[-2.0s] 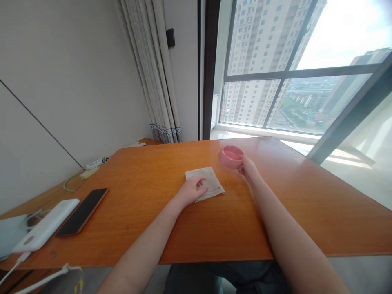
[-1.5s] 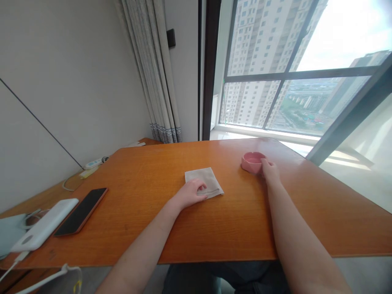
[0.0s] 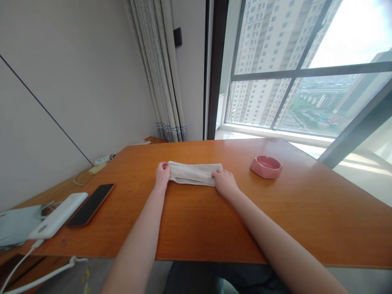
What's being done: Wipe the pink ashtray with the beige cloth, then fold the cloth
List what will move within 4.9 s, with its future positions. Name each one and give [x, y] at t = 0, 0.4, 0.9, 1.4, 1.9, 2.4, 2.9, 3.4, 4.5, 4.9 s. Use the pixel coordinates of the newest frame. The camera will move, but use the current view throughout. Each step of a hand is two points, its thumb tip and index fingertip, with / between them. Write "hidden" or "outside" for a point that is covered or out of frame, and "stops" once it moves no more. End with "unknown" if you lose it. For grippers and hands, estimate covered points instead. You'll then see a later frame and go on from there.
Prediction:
beige cloth: [195, 174] [199, 174] [198, 175] [199, 175] [201, 176] [200, 178] [202, 178] [189, 177] [202, 175] [203, 178]
left hand: [170, 165]/[170, 165] [180, 171]/[176, 176] [176, 175]/[174, 169] [177, 178]/[174, 162] [200, 178]/[199, 173] [185, 173]/[181, 167] [179, 177]/[176, 176] [165, 172]/[163, 162] [219, 180]/[221, 174] [195, 185]/[192, 170]
right hand: [217, 180]/[212, 180] [213, 183]/[211, 178] [215, 185]/[216, 187] [213, 185]/[212, 185] [206, 178]/[209, 172] [212, 173]/[219, 164] [202, 178]/[205, 166] [203, 183]/[207, 173] [220, 171]/[219, 170] [208, 176]/[208, 169]

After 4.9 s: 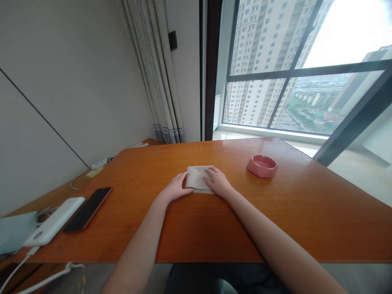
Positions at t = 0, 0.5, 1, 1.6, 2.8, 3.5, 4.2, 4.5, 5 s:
beige cloth: [200, 179] [200, 179] [202, 179] [200, 180] [285, 193] [289, 195] stops
left hand: [193, 186]/[190, 171] [187, 186]/[191, 174] [199, 174]/[198, 167] [199, 177]/[197, 170] [198, 180]/[194, 171] [196, 177]/[197, 181] stops
right hand: [206, 177]/[205, 170] [205, 180]/[205, 173] [205, 181]/[204, 174] [201, 180]/[205, 170] [281, 178]/[290, 170] [197, 181]/[190, 175] stops

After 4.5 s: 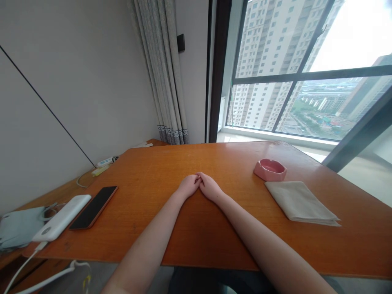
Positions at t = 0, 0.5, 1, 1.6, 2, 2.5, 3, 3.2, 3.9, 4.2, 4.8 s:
pink ashtray: [270, 170] [270, 170] [270, 170] [271, 170] [230, 163] [172, 163] [127, 175] stops
beige cloth: [299, 202] [299, 202] [299, 202] [299, 202] [299, 202] [299, 202] [299, 202] [299, 202] [297, 202] [234, 201] [134, 200]
left hand: [202, 179]/[203, 182] [202, 179]/[203, 182] [201, 179]/[203, 183] [201, 178]/[200, 183] [211, 184]/[211, 165] [178, 175]/[173, 171] [137, 180]/[130, 175] [138, 179]/[131, 175] [166, 180]/[169, 174] [196, 201]/[199, 194] [131, 197]/[127, 186]
right hand: [202, 183]/[195, 177] [202, 183]/[194, 177] [202, 183]/[194, 177] [258, 168]/[262, 170] [226, 173]/[228, 176] [218, 177]/[215, 166] [222, 175]/[217, 170] [229, 171]/[225, 166] [296, 194]/[304, 195] unknown

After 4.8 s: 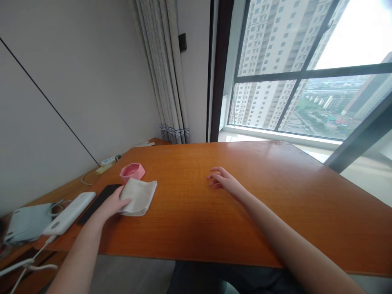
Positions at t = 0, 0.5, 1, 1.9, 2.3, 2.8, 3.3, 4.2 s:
beige cloth: [137, 198] [118, 201] [124, 200] stops
left hand: [134, 195]/[130, 185] [146, 189]/[146, 181] [212, 181]/[214, 177] [211, 184]/[215, 181] [211, 184]/[215, 181] [211, 184]/[215, 180] [207, 181]/[211, 180] unknown
right hand: [211, 176]/[211, 172] [212, 179]/[211, 179] [212, 179]/[206, 173] [211, 180]/[206, 176] [211, 180]/[206, 176] [211, 180]/[206, 176] [210, 181]/[205, 177] [208, 182]/[204, 182]

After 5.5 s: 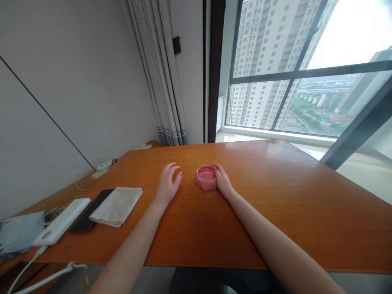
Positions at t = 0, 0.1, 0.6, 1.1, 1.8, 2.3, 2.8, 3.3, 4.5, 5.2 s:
pink ashtray: [207, 177] [207, 177] [207, 177] [206, 176] [203, 175] [199, 168] [195, 170] stops
beige cloth: [118, 206] [118, 206] [123, 206] [195, 170] [211, 176] [206, 172] stops
left hand: [179, 174]/[181, 168] [144, 179]/[146, 176] [119, 201]/[116, 200] [184, 161]/[185, 157] [200, 175]/[200, 172] [197, 172]/[197, 172] [193, 170]/[189, 169] [194, 172]/[187, 165] [199, 175]/[188, 168] [198, 174]/[190, 167]

